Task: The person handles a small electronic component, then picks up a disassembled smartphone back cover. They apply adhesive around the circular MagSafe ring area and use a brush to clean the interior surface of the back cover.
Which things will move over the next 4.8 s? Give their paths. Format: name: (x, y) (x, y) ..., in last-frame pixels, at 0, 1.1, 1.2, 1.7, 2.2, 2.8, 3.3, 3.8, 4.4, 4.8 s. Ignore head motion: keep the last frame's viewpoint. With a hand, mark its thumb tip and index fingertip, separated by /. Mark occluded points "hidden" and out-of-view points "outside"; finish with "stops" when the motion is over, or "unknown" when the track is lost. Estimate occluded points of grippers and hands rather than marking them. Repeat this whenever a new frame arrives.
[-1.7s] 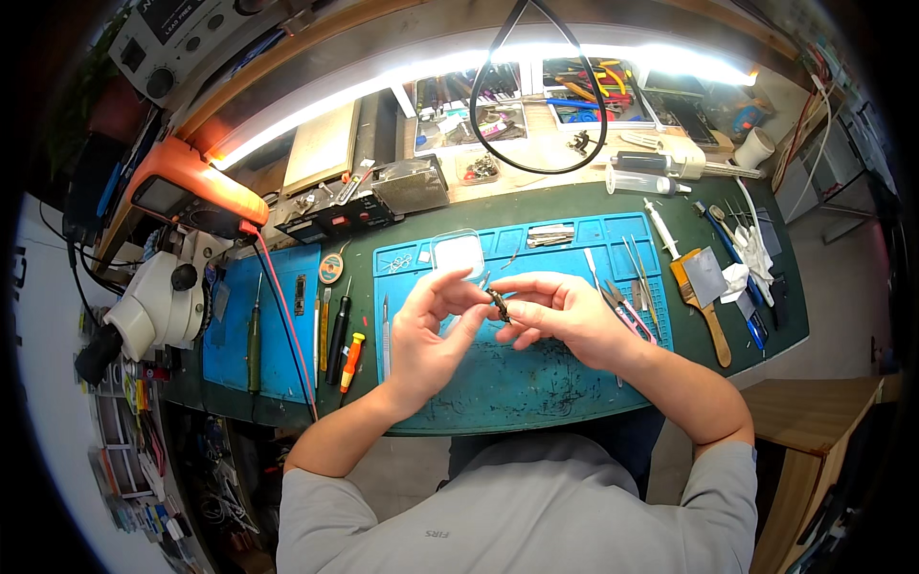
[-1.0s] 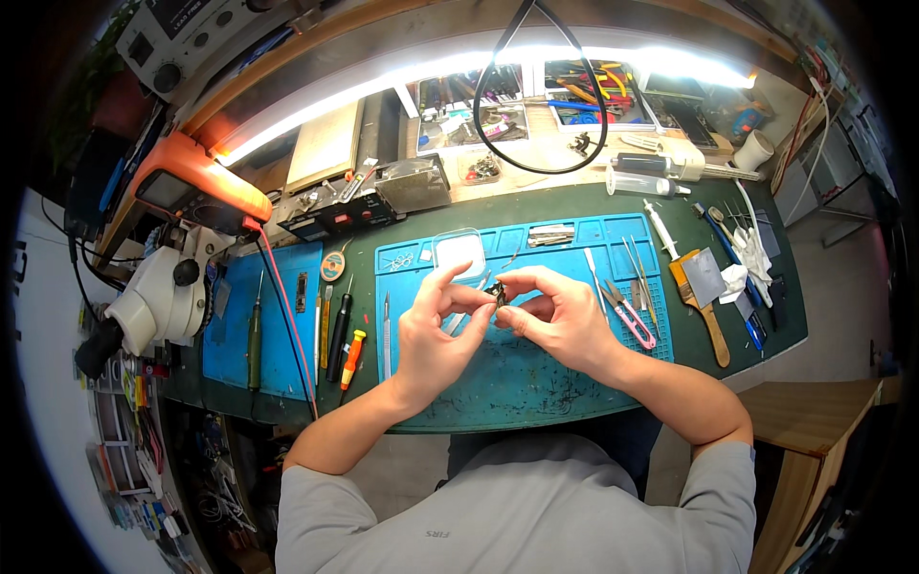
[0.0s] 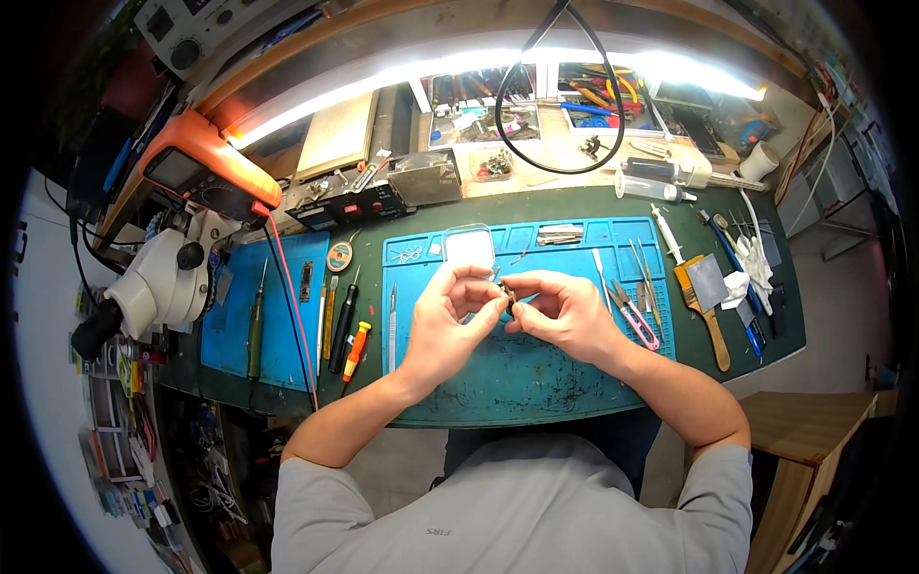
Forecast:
small silver electronic module: (511, 300) (509, 302) (510, 304) (524, 287) (527, 284) hidden hidden hidden (514, 334) (514, 334)
left hand: (501, 306)/(487, 270) (499, 307)/(481, 264) (499, 308)/(482, 267) (499, 299)/(493, 276) (492, 300)/(488, 284) (462, 285)/(460, 269) (491, 315)/(492, 281) (498, 336)/(493, 273) (459, 379)/(462, 356) (448, 374)/(447, 348)
right hand: (516, 311)/(505, 286) (516, 317)/(507, 291) (518, 317)/(506, 294) (532, 289)/(515, 275) (537, 284)/(521, 271) (515, 318)/(504, 304) (513, 331)/(510, 311) (547, 332)/(572, 331) (678, 396)/(678, 392) (665, 314)/(671, 308)

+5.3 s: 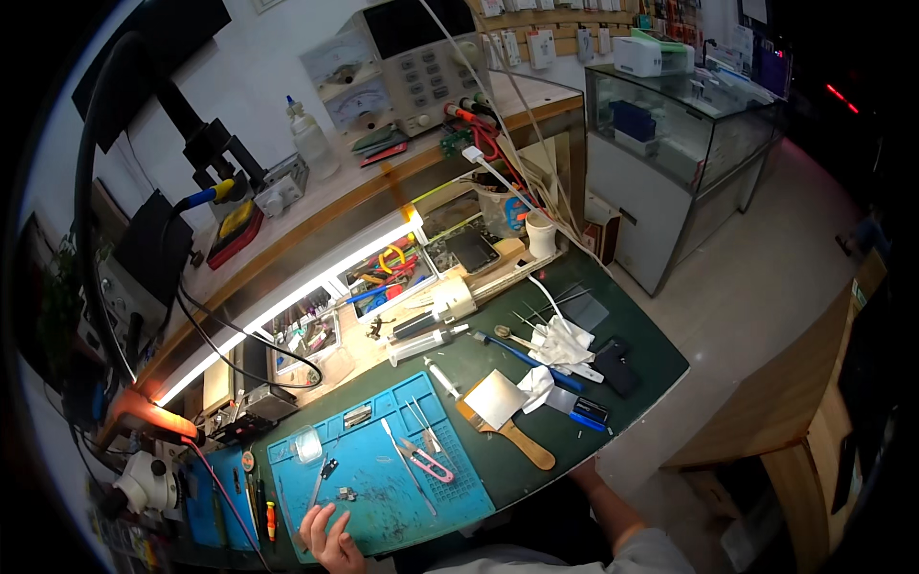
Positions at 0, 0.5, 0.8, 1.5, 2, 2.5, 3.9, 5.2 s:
smartphone back housing with ring cutout: hidden hidden hidden hidden hidden hidden (367, 464) (340, 457)
left hand: (345, 530)/(337, 514) (338, 530)/(312, 510) (340, 534)/(323, 516) (341, 543)/(324, 537) (342, 542)/(325, 536) (341, 540)/(322, 534) (343, 482)/(345, 451) (333, 479)/(342, 459)
right hand: (552, 448)/(557, 430) (533, 501)/(544, 486) (522, 531)/(516, 521) (460, 228)/(468, 227) (461, 214)/(470, 214) (465, 206)/(473, 207) (377, 449)/(368, 463) (349, 450)/(350, 444)

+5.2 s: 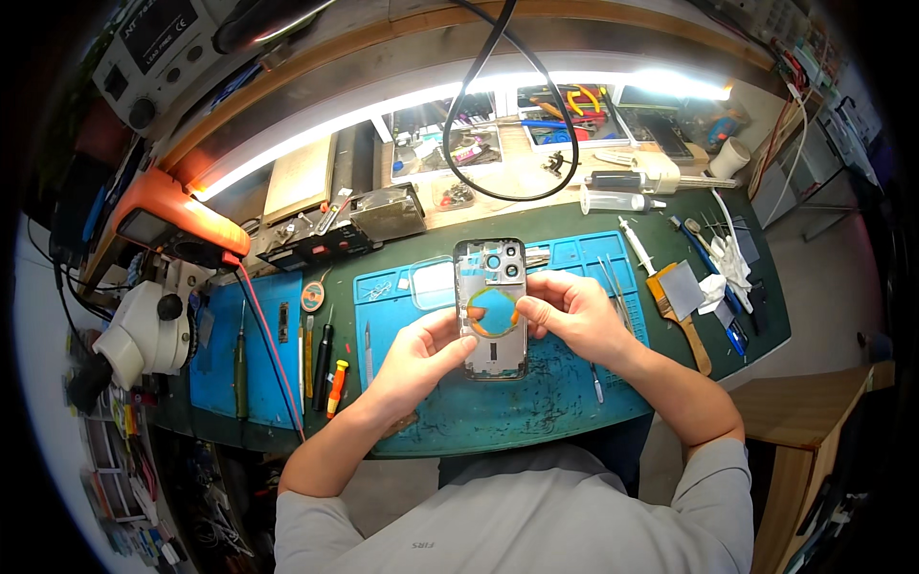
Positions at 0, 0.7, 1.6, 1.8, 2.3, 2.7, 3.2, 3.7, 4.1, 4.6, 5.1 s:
smartphone back housing with ring cutout: (491, 310) (495, 313) (499, 335) (499, 333) (504, 322) (510, 320) (519, 318) (523, 329) (518, 364) (501, 352) (501, 342)
left hand: (476, 341)/(482, 313) (469, 331)/(476, 308) (484, 351)/(490, 351) (488, 354)/(491, 349) (488, 351)/(457, 275) (476, 339)/(459, 279) (468, 332)/(463, 281) (442, 311)/(455, 289) (466, 341)/(482, 321) (446, 316)/(455, 306) (439, 313)/(445, 298)
right hand: (521, 303)/(507, 295) (529, 302)/(511, 290) (514, 321)/(494, 300) (515, 318)/(497, 297) (531, 301)/(508, 279) (535, 297)/(513, 279) (540, 292)/(520, 273) (542, 303)/(522, 289) (532, 335)/(515, 328) (527, 324)/(512, 317) (529, 315)/(517, 310)

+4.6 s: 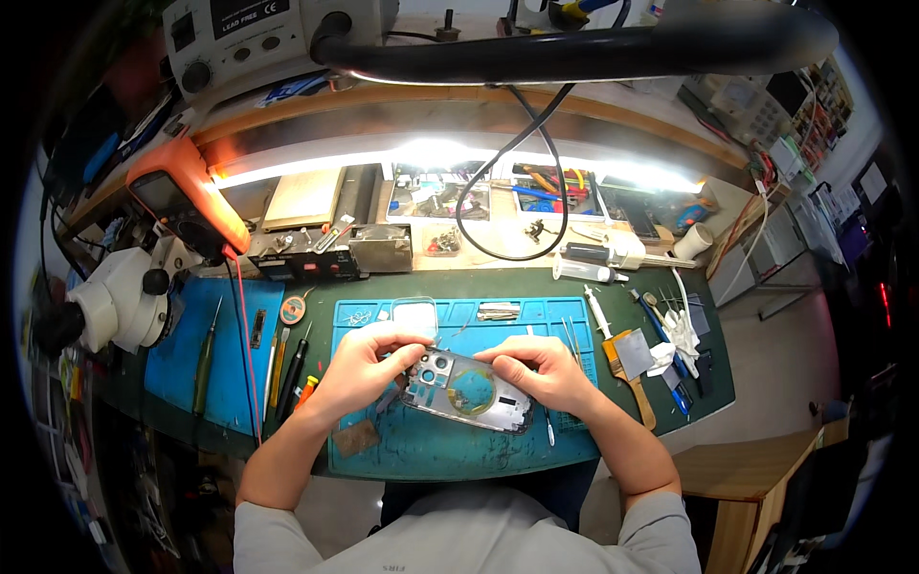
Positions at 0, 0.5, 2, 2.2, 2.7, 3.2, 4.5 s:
smartphone back housing with ring cutout: (467, 390) (468, 382) (471, 395) (473, 394) (477, 395) (482, 385) (457, 333)
left hand: (421, 351)/(430, 343) (415, 347)/(421, 335) (448, 431)/(464, 342) (443, 429)/(461, 334) (436, 427)/(448, 325) (433, 417)/(434, 313) (424, 379)/(384, 270)
right hand: (495, 367)/(481, 361) (497, 360)/(486, 355) (490, 369)/(485, 367) (495, 367)/(489, 366) (500, 367)/(493, 365) (507, 355)/(499, 356) (498, 381)/(503, 294)

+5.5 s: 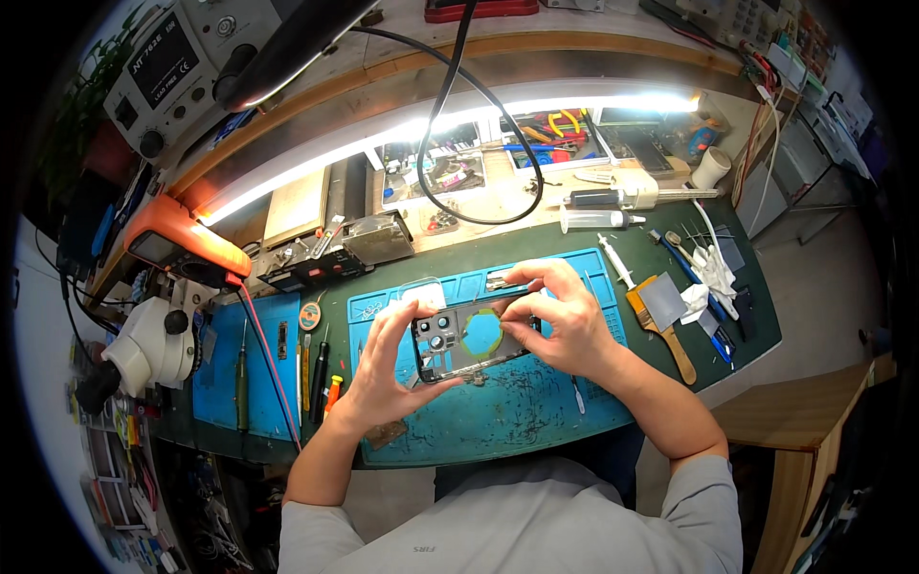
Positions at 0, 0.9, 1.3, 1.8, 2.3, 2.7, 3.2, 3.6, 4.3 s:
smartphone back housing with ring cutout: (478, 334) (476, 331) (478, 337) (450, 322) (341, 256) (344, 258) (400, 281) (410, 295) (386, 288)
left hand: (455, 382)/(416, 295) (454, 380)/(400, 278) (459, 384)/(404, 278) (436, 364)/(362, 256) (336, 296)/(250, 237) (344, 296)/(257, 236) (397, 329)/(314, 240) (404, 345)/(324, 240) (382, 341)/(306, 235)
right hand: (511, 327)/(514, 318) (511, 325)/(514, 315) (508, 332)/(513, 321) (525, 300)/(530, 294) (472, 225)/(470, 212) (450, 198)/(446, 188) (439, 282)/(422, 266) (444, 296)/(434, 289) (440, 209)/(442, 203)

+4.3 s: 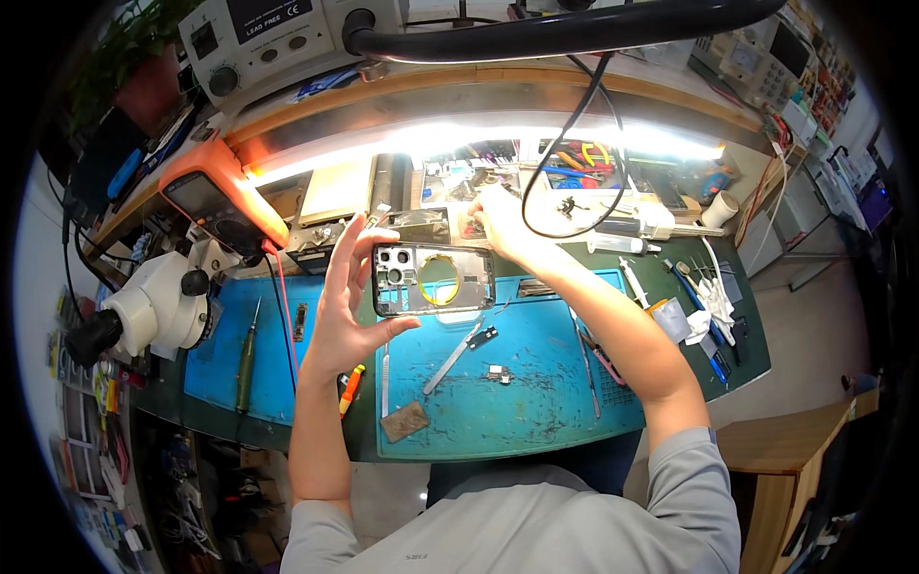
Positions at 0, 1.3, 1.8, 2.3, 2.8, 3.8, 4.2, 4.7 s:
smartphone back housing with ring cutout: (435, 278) (487, 317) stops
left hand: (423, 330)/(361, 215) (475, 345)/(479, 328) (477, 348)/(480, 333) (477, 348)/(481, 324) stops
right hand: (473, 216)/(475, 211) (512, 340)/(509, 332) (510, 343)/(516, 342) (512, 337)/(509, 332) (512, 337)/(506, 331) (511, 343)/(508, 342) (510, 344)/(512, 345) (516, 345)/(510, 334)

